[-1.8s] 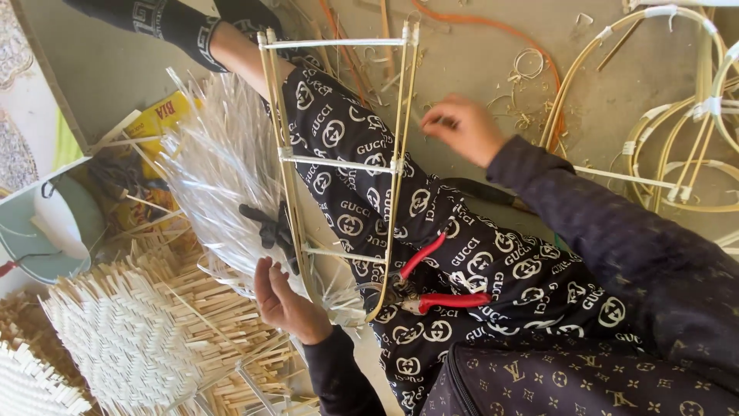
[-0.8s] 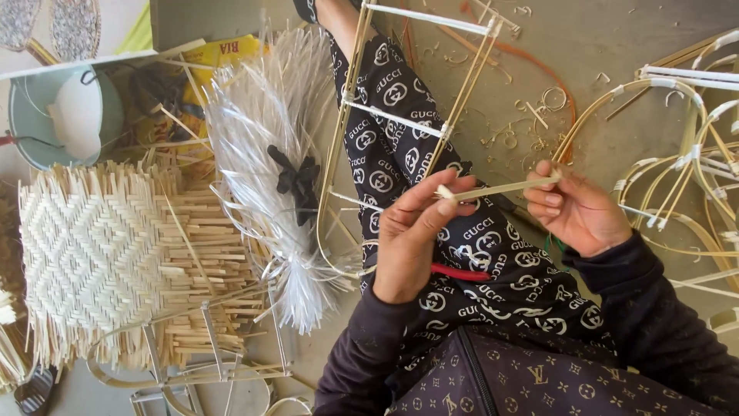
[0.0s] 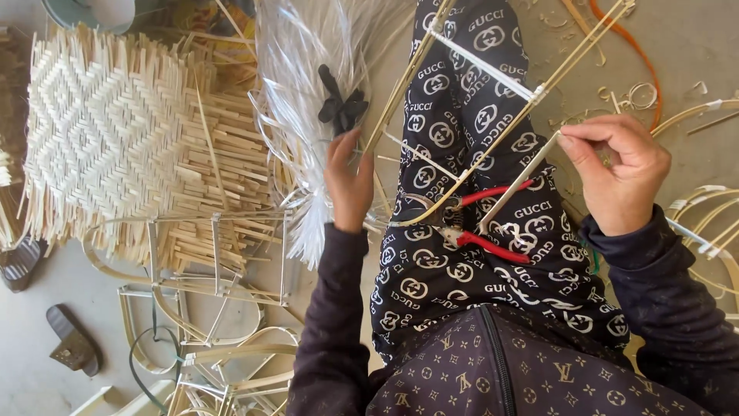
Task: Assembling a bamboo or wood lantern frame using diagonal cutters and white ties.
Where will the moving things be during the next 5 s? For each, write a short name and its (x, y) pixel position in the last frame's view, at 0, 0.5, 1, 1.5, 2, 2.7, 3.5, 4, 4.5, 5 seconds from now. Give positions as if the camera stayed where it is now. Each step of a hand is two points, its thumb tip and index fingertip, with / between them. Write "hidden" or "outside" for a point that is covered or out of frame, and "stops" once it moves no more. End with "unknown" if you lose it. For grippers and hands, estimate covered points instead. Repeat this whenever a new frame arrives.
U-shaped bamboo lantern frame: (483, 67) (522, 84) (554, 82) (558, 145) (563, 134) (578, 122) (595, 137) (603, 141) (597, 168) (588, 164)
short bamboo strip: (518, 183) (464, 198) (520, 211) (598, 230) (498, 133) (474, 137) (477, 172) (484, 171) (477, 182) (470, 194)
left hand: (369, 153)/(358, 128) (402, 143)/(405, 128) (409, 138)/(416, 109) (448, 248)/(476, 223) (434, 130)/(436, 110) (438, 126)/(442, 115) (455, 142)/(455, 122) (455, 136)/(463, 117) (455, 144)/(465, 127) (454, 166)/(461, 138)
right hand: (562, 134)/(567, 130) (498, 134)/(505, 127) (566, 153)/(574, 143) (670, 155)/(676, 149) (554, 108)/(568, 113) (517, 120)/(530, 122) (481, 128)/(492, 125) (488, 127)/(504, 121) (497, 137)/(493, 119) (488, 156)/(477, 133)

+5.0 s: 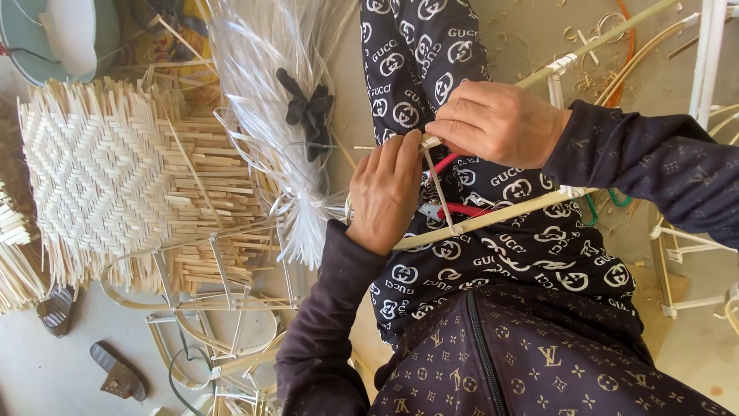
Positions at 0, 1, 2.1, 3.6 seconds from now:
U-shaped bamboo lantern frame: (559, 129) (557, 199) (541, 140) (512, 172)
short bamboo strip: (439, 187) (439, 252) (443, 229) hidden
left hand: (419, 159)/(417, 130) (417, 210)/(426, 221) (402, 198)/(417, 196) (379, 177)/(388, 148)
right hand: (450, 143)/(433, 123) (455, 217)/(433, 205) (441, 200)/(425, 186) outside

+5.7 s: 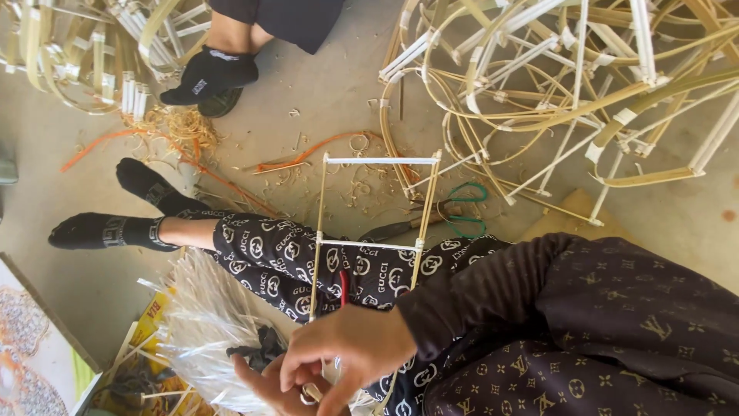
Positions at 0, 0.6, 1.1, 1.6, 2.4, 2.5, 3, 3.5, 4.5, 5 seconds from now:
U-shaped bamboo lantern frame: (369, 245) (369, 245) (369, 245) (369, 245) (369, 245) (369, 245) (369, 245) (369, 245) (369, 245) (356, 239)
curly white tie: (309, 395) (308, 400) (307, 404) (320, 363) (302, 379) (303, 366) (307, 235) (322, 286) hidden hidden
right hand: (321, 407)/(295, 383) (320, 376)/(309, 373) outside/(287, 385) (316, 369)/(304, 367) (263, 314)/(267, 332) (260, 299)/(261, 313) (306, 101)/(309, 104) unknown

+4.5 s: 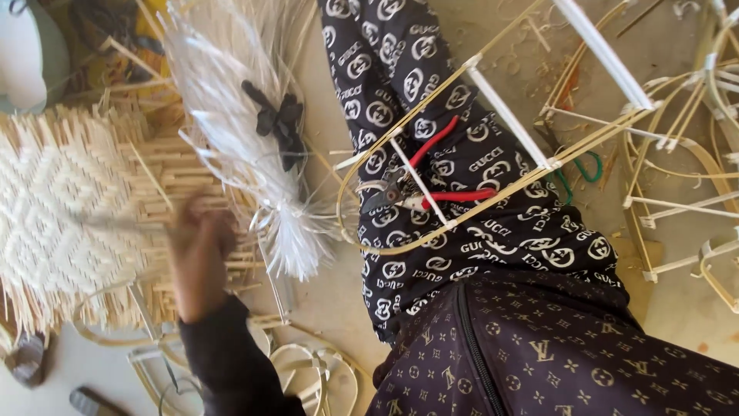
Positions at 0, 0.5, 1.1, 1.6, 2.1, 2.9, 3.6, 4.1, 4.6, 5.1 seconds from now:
U-shaped bamboo lantern frame: (510, 118) (506, 111) (473, 105) (476, 158) (463, 154) (486, 131) (488, 130) (489, 127) stops
short bamboo strip: (352, 161) (352, 161) (352, 161) (341, 169) (278, 84) (414, 212) (413, 209) (411, 211) (411, 217) (416, 215)
left hand: (221, 210)/(201, 185) (376, 148)/(386, 151) (409, 252)/(422, 221) (418, 288)/(431, 255) (358, 216)/(346, 191) (381, 185)/(376, 164) (374, 189)/(375, 165) (375, 193)/(373, 163) (370, 190)/(367, 170) (369, 178)/(367, 170)

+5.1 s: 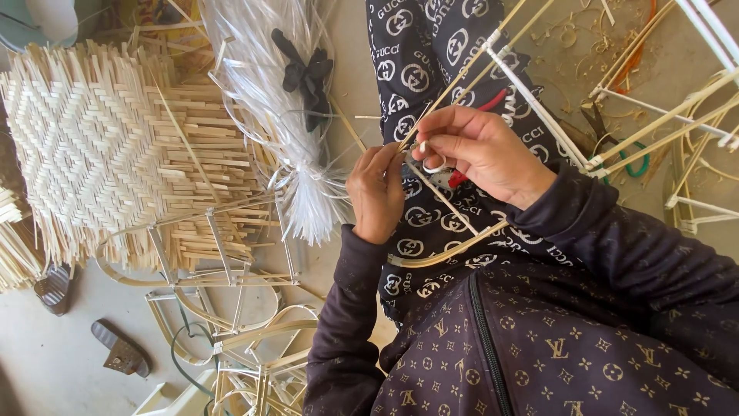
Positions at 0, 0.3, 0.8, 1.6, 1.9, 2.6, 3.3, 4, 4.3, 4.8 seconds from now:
U-shaped bamboo lantern frame: (538, 110) (539, 111) (549, 113) (534, 112) (534, 114) (546, 118) (541, 124) (551, 119) stops
curly white tie: (508, 106) (506, 105) (499, 111) (494, 111) (491, 113) (492, 113) (491, 111) (492, 117) stops
left hand: (398, 155)/(398, 147) (402, 156)/(402, 146) (408, 157)/(408, 146) (401, 162)/(404, 145) (400, 163)/(404, 146) (407, 168)/(401, 143) (411, 167)/(411, 153) (415, 166)/(415, 147) stops
right hand: (435, 140)/(422, 129) (428, 149)/(422, 137) (427, 146)/(437, 141) (430, 162)/(427, 150) (437, 162)/(433, 153) (429, 160)/(432, 155) (441, 183)/(437, 168) (430, 162)/(450, 177) (437, 169)/(449, 168) (445, 151)/(441, 146)

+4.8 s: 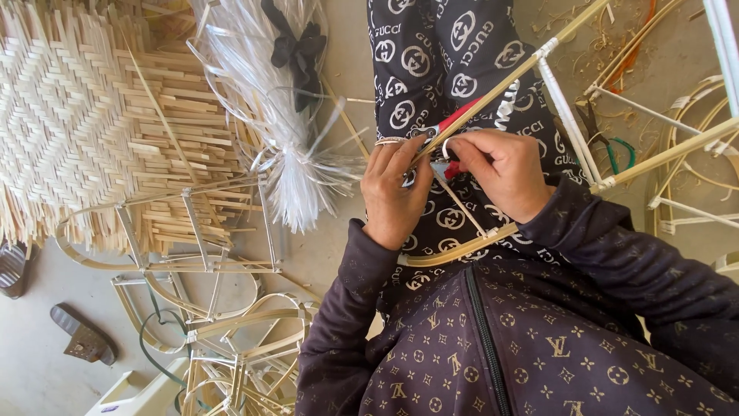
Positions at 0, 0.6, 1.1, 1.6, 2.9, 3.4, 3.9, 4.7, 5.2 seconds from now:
U-shaped bamboo lantern frame: (569, 119) (573, 117) (574, 118) (572, 119) (587, 139) (599, 166) (591, 159) (604, 144) (583, 146)
short bamboo strip: (460, 205) (463, 206) (463, 203) (465, 205) (465, 210) (473, 215) (469, 218) (476, 210) (470, 219)
curly white tie: (503, 113) (504, 111) (503, 114) (504, 115) (439, 142) (436, 136) (501, 109) (444, 116) (434, 122)
left hand: (424, 158)/(423, 135) (425, 158)/(424, 138) (426, 163)/(439, 140) (426, 161)/(436, 143) (438, 165)/(440, 159) (448, 173)/(457, 148) (437, 170)/(448, 149) (444, 171)/(456, 150) (435, 175)/(445, 154)
right hand: (456, 142)/(451, 137) (445, 146)/(447, 148) (445, 149)/(447, 146) (444, 151)/(446, 144) (429, 134)/(450, 129) (441, 134)/(453, 133) (530, 100)/(528, 92) (453, 173)/(449, 150) (452, 187)/(460, 185)

